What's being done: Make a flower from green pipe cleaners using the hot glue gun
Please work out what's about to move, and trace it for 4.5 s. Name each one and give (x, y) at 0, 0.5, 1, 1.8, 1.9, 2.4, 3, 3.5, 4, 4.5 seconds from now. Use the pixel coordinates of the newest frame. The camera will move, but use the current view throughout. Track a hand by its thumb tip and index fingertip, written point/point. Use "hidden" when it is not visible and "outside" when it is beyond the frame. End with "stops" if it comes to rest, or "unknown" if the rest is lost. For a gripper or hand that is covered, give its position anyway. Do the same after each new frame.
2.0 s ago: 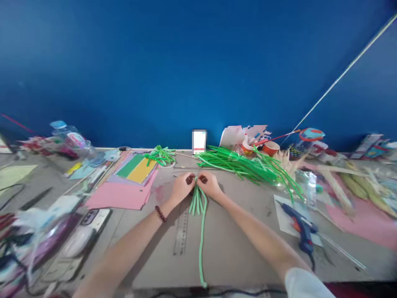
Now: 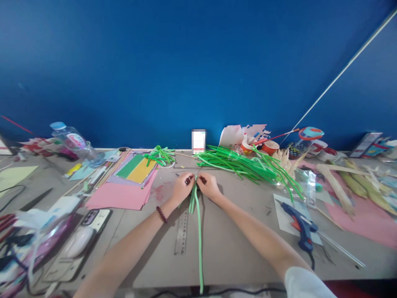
light green pipe cleaner bundle: (195, 195) (195, 194) (190, 194) (188, 196) (188, 196) (187, 195) (188, 195) (187, 195) (187, 195) (190, 194)
right hand: (198, 180)/(198, 183) (202, 170)/(200, 173) (198, 175)/(195, 172) (196, 175)/(193, 168) (196, 173)/(193, 169) (199, 170)/(199, 171) (198, 172)/(198, 175) (198, 173)/(197, 176) (197, 173)/(198, 174) (202, 168)/(201, 171)

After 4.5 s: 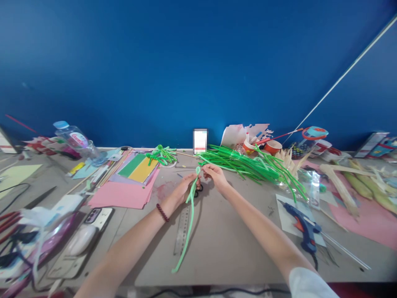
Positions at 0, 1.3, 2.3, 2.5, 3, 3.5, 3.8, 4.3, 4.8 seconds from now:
right hand: (204, 168)/(203, 171) (201, 171)/(201, 172) (199, 173)/(200, 174) (198, 174)/(200, 174) (202, 168)/(202, 172) (200, 173)/(197, 170) stops

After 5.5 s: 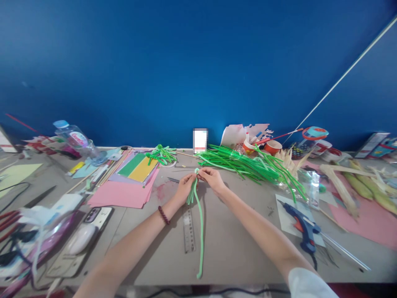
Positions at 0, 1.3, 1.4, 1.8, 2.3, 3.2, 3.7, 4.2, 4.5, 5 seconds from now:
light green pipe cleaner bundle: (194, 192) (196, 191) (196, 191) (199, 196) (197, 199) (197, 199) (194, 200) (192, 200) (193, 199) (191, 194)
left hand: (198, 175)/(198, 183) (200, 176)/(199, 181) (200, 176)/(200, 180) (201, 179)/(202, 180) (199, 181)/(202, 181) (199, 181)/(199, 186) (202, 182)/(201, 189) (201, 179)/(199, 187) (200, 178)/(199, 186) (198, 175)/(200, 180)
right hand: (199, 171)/(199, 173) (200, 171)/(200, 173) (201, 171)/(202, 173) (202, 170)/(203, 174) (204, 177)/(205, 179) (202, 176)/(202, 179) (204, 179)/(203, 181) (203, 180)/(203, 181) (201, 176)/(203, 180) (203, 171)/(203, 171)

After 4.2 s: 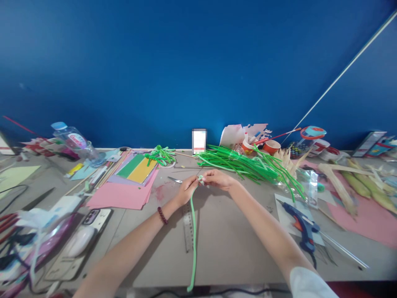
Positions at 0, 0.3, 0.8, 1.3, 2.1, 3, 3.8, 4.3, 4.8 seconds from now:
light green pipe cleaner bundle: (192, 200) (192, 199) (190, 195) (191, 195) (197, 190) (197, 197) (196, 195) (195, 197) (193, 199)
left hand: (200, 180)/(199, 188) (199, 178)/(198, 186) (197, 175)/(199, 181) (197, 174)/(199, 180) (199, 176)/(200, 181) (198, 178)/(200, 178) (194, 177)/(196, 177) (194, 179)/(196, 182) (195, 181)/(196, 183)
right hand: (202, 180)/(202, 182) (200, 177)/(202, 180) (202, 172)/(202, 171) (198, 173)/(199, 173) (199, 169)/(199, 174) (199, 171)/(201, 172) (200, 170)/(200, 172) (201, 176)/(198, 175) (202, 176)/(199, 177)

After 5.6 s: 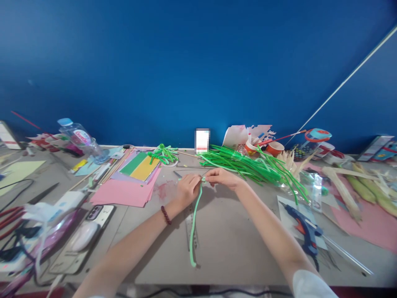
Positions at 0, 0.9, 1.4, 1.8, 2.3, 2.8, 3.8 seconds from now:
light green pipe cleaner bundle: (199, 198) (186, 206) (183, 210) (175, 217) (173, 220) (171, 223) (197, 193)
right hand: (206, 181)/(205, 181) (205, 176)/(204, 178) (202, 176)/(201, 179) (203, 175)/(203, 177) (206, 177)/(205, 180) (210, 166)/(206, 167) (203, 177)/(200, 172)

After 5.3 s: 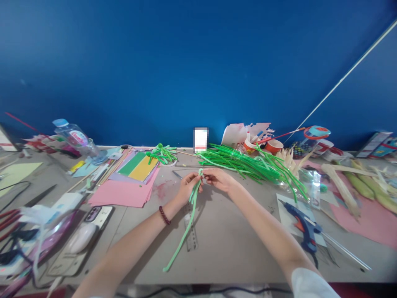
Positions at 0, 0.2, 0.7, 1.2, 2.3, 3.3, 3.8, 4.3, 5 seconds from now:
light green pipe cleaner bundle: (195, 195) (194, 196) (195, 200) (192, 202) (195, 194) (196, 193) (198, 192) (200, 186) (193, 185)
left hand: (202, 177)/(201, 181) (201, 176)/(201, 181) (201, 179)/(201, 182) (200, 180)/(202, 181) (200, 176)/(201, 182) (200, 176)/(200, 181) (199, 176)/(201, 178) (198, 175)/(198, 175) (196, 171)/(194, 173)

